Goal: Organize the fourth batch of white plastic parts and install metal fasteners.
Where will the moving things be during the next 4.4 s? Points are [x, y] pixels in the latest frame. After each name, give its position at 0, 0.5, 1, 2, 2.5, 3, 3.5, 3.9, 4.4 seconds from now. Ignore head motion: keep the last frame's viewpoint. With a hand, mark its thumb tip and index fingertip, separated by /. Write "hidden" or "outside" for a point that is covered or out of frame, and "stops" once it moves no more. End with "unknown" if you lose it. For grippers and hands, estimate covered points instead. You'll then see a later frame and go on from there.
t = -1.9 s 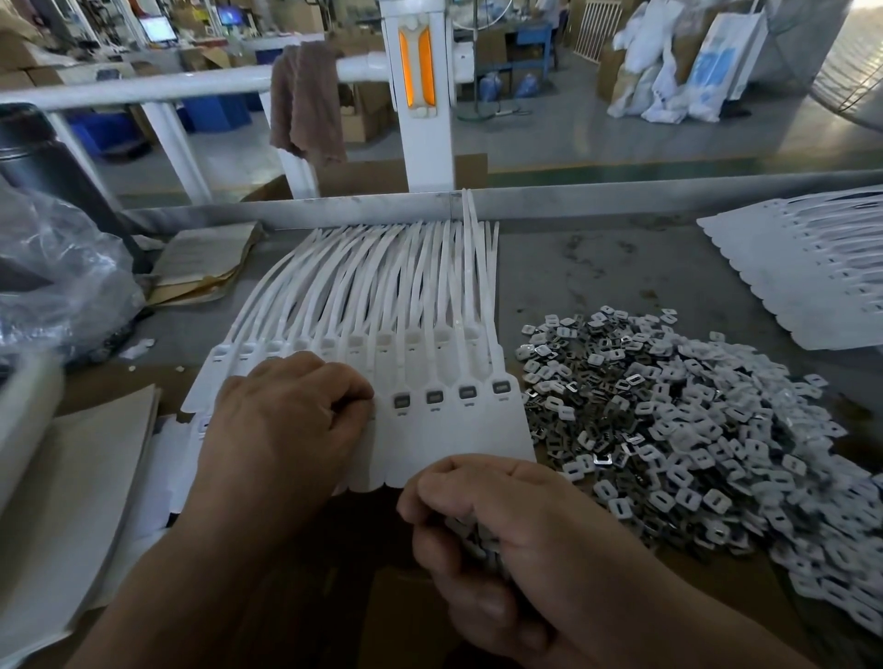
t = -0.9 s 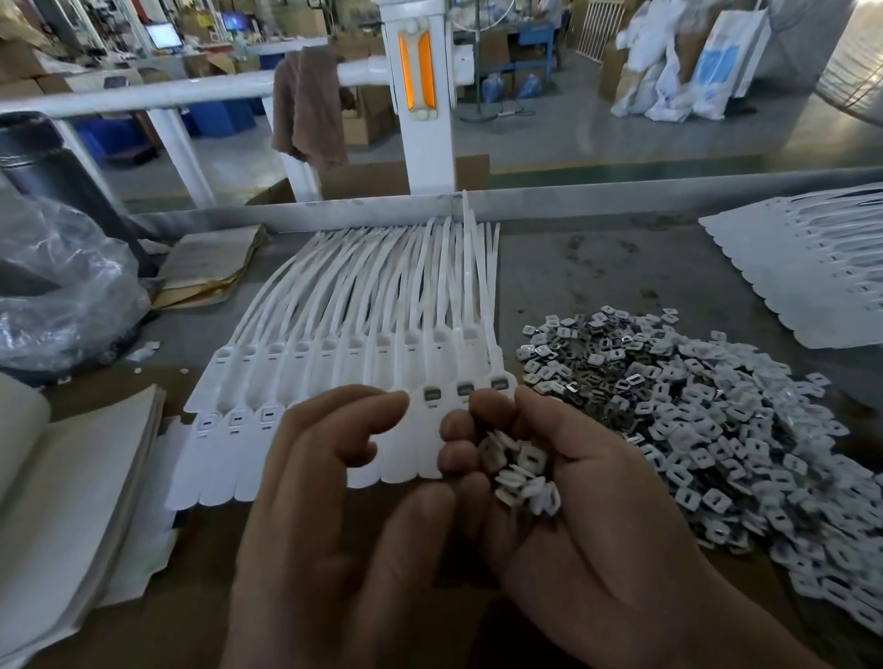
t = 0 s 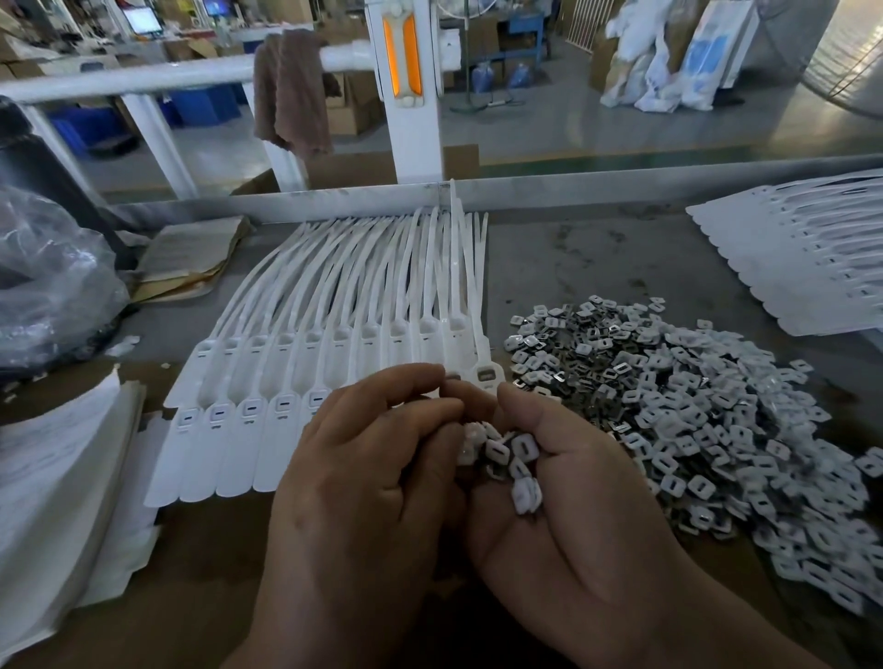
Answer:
handful of small white clips: [506, 462] [486, 482] [485, 483] [476, 489] [477, 491] [477, 491] [477, 490] [497, 472] [492, 464]
small white square clip: hidden [449, 417] [436, 424] [356, 390] [371, 390] [386, 390] hidden hidden hidden
left hand: [461, 422]/[471, 405] [437, 400]/[451, 398] [442, 435]/[447, 403] [376, 389]/[368, 376] [380, 387]/[384, 383] [407, 453]/[378, 413] [391, 488]/[373, 408] [428, 466]/[392, 382] [476, 459]/[467, 386]
right hand: [495, 377]/[448, 386] [457, 395]/[417, 446] [445, 399]/[446, 476] [430, 426]/[412, 460] [431, 420]/[411, 461] [433, 421]/[414, 464] [434, 420]/[415, 464] [460, 389]/[430, 432] [487, 371]/[416, 384]

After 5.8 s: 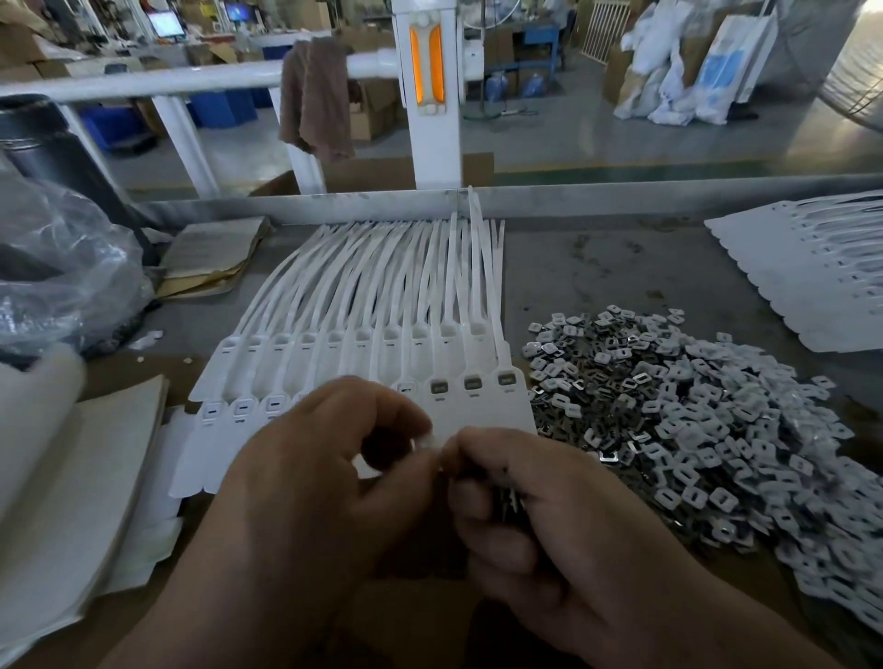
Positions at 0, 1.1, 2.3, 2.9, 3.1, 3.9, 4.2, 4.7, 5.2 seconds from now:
handful of small white clips: [510, 502] [526, 487] [535, 462] [550, 452] [553, 448] [545, 470] [551, 479] [547, 470] [542, 460]
small white square clip: [426, 443] [436, 388] hidden hidden hidden hidden hidden hidden hidden
left hand: [441, 455]/[427, 443] [444, 402]/[434, 368] [435, 482]/[423, 413] [454, 439]/[462, 352] [471, 431]/[511, 381] [532, 441]/[531, 428] [538, 452]/[534, 456] unknown
right hand: [450, 445]/[456, 488] [480, 422]/[463, 455] [507, 392]/[476, 428] [532, 375]/[499, 384] [537, 376]/[500, 374] [522, 392]/[454, 380] [531, 378]/[466, 384] unknown

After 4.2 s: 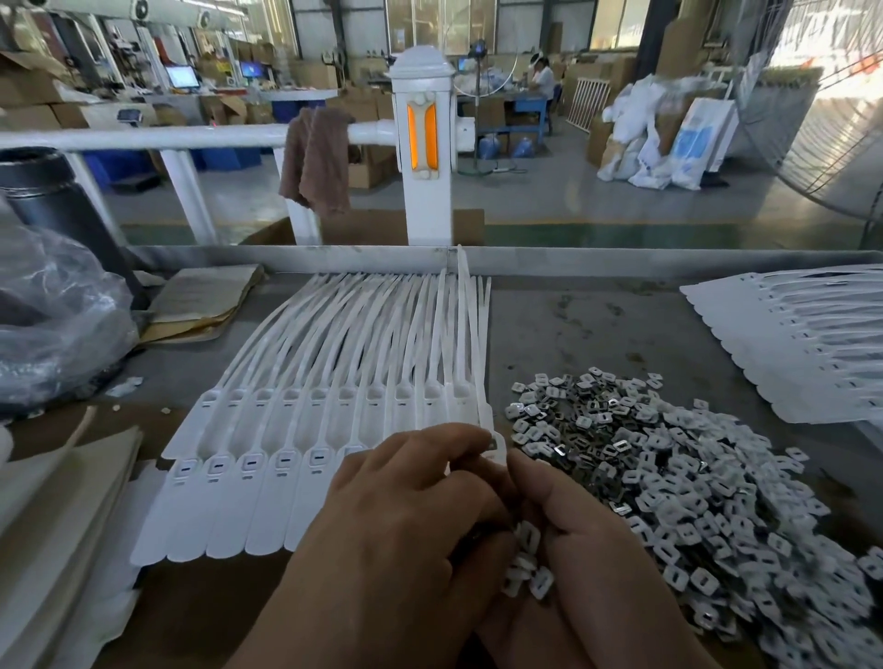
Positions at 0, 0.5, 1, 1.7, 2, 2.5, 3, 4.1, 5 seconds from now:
handful of small white clips: [526, 561] [521, 553] [516, 543] [495, 576] [486, 612] [491, 615] [510, 613] [539, 525] [526, 542]
small white square clip: hidden hidden [462, 482] [405, 468] [435, 447] [454, 447] [462, 454] [462, 454] hidden

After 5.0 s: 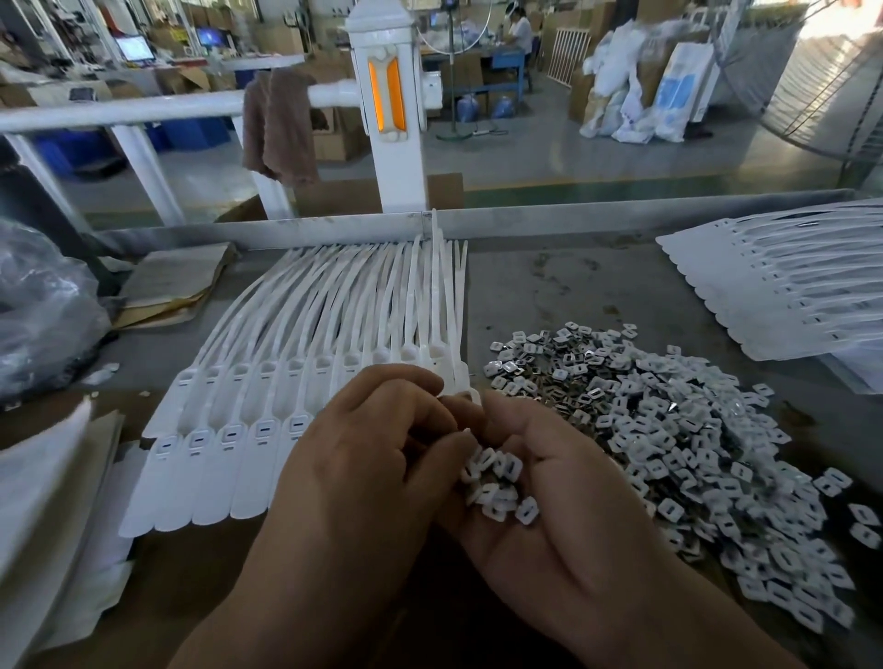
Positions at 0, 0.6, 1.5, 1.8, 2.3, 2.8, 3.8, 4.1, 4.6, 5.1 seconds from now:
handful of small white clips: [497, 483] [484, 483] [490, 507] [470, 584] [473, 578] [479, 572] [624, 392] [614, 405] [625, 410] hidden
small white square clip: hidden [441, 412] [430, 392] [445, 399] [450, 403] hidden hidden hidden [466, 397] [466, 397]
left hand: [473, 441]/[454, 445] [446, 427]/[448, 418] [443, 400]/[437, 395] [460, 397]/[453, 389] [472, 393]/[465, 381] [473, 387]/[465, 366] [460, 506]/[457, 416] [469, 487]/[460, 411] unknown
right hand: [469, 391]/[429, 402] [440, 418]/[436, 448] [435, 421]/[433, 480] [387, 502]/[390, 550] [387, 487]/[398, 537] [394, 486]/[396, 539] [612, 322]/[603, 343] [630, 325]/[594, 335] [618, 328]/[608, 340] [638, 349]/[653, 392]

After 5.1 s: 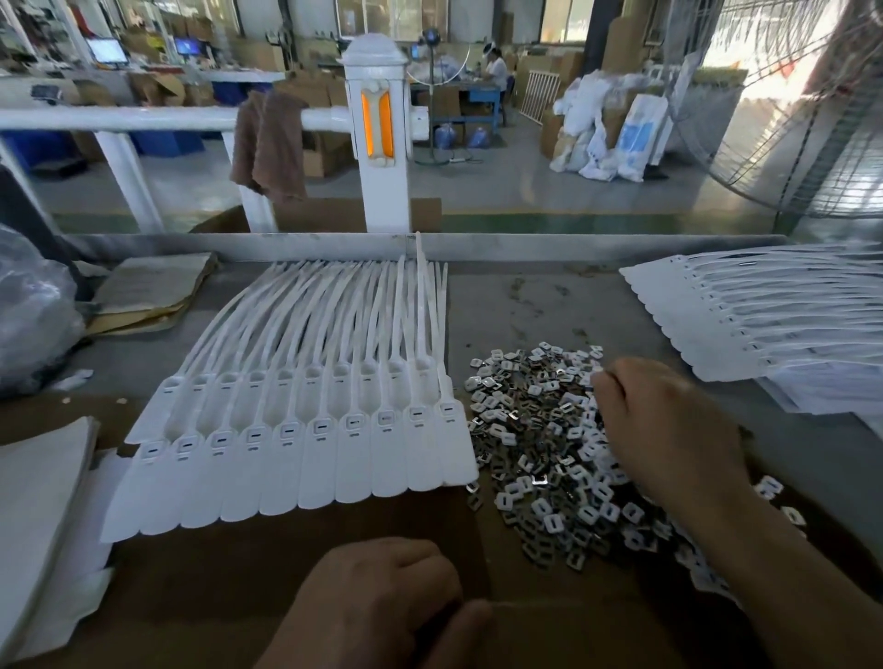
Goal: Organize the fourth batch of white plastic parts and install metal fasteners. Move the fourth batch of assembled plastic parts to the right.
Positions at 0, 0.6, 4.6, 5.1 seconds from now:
sheet of white plastic seal ties: [308, 381] [308, 381] [788, 311] [784, 283]
left hand: [494, 595]/[431, 607] [373, 496]/[380, 511] unknown
right hand: [601, 368]/[614, 406] [585, 389]/[578, 383] [782, 344]/[766, 344] [776, 333]/[766, 327]

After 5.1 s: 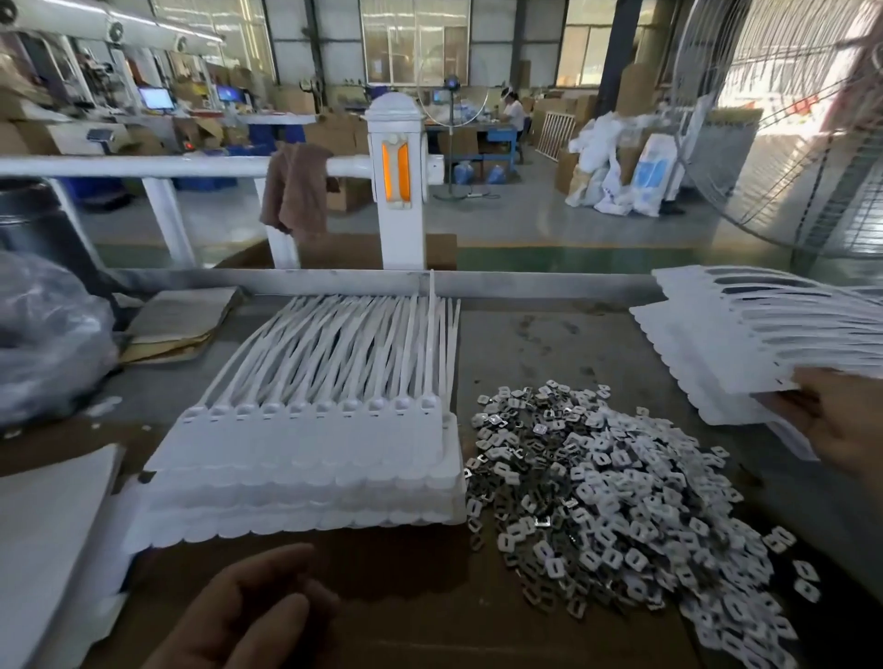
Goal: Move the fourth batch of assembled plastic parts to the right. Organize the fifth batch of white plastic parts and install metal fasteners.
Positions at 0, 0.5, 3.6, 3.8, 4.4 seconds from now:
sheet of white plastic seal ties: [793, 328] [762, 358] stops
right hand: [789, 378]/[779, 371] [705, 391]/[692, 398] unknown

